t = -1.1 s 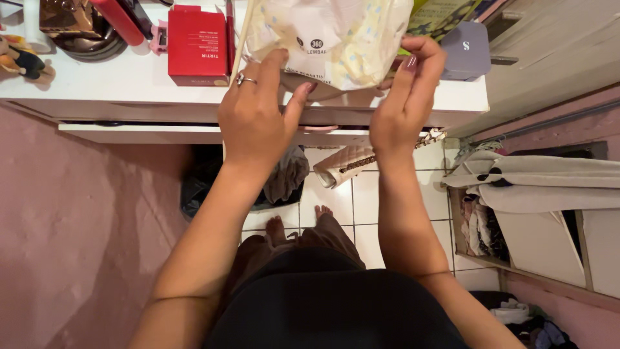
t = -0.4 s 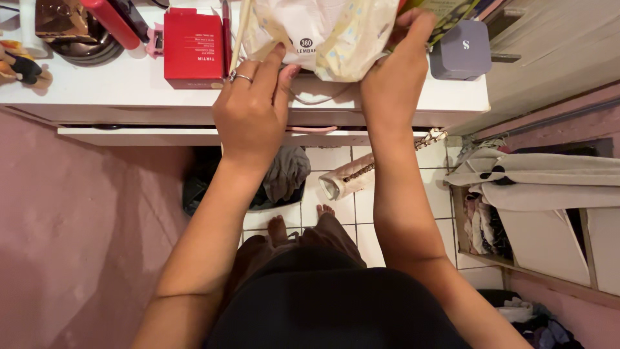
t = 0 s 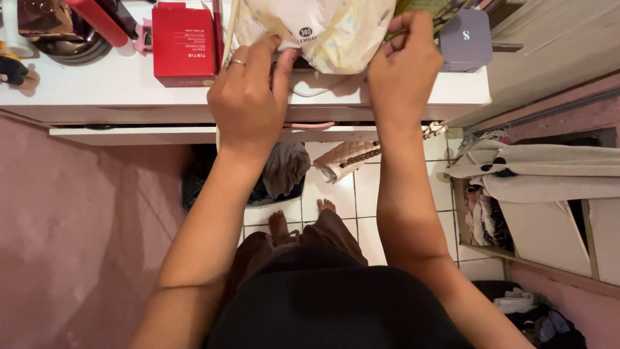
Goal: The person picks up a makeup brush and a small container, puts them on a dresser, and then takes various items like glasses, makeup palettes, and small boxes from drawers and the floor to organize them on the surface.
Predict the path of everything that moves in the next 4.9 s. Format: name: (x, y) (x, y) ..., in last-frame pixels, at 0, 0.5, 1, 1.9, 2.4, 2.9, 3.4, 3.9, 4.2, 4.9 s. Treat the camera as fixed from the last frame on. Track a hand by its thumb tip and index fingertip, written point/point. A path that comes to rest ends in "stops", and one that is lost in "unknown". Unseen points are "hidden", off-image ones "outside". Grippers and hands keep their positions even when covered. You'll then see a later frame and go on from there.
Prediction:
white and yellow plastic tissue pack: (315, 24) (317, 29) (319, 29) (329, 53) (324, 83) (324, 83) hidden hidden hidden hidden
left hand: (290, 49)/(274, 39) (299, 66)/(278, 45) (305, 62)/(279, 43) (332, 111)/(278, 72) (357, 185)/(335, 157) (404, 208)/(391, 189) (442, 269)/(432, 255) (442, 298)/(435, 286) (447, 310)/(439, 299) (415, 317)/(409, 305)
right hand: (384, 39)/(393, 29) (375, 38)/(391, 28) (383, 19)/(399, 11) (431, 58)/(436, 46) (387, 160)/(396, 145) (422, 214)/(426, 201) (458, 287)/(458, 274) (456, 315)/(456, 306) (457, 329)/(458, 322) (430, 336)/(429, 332)

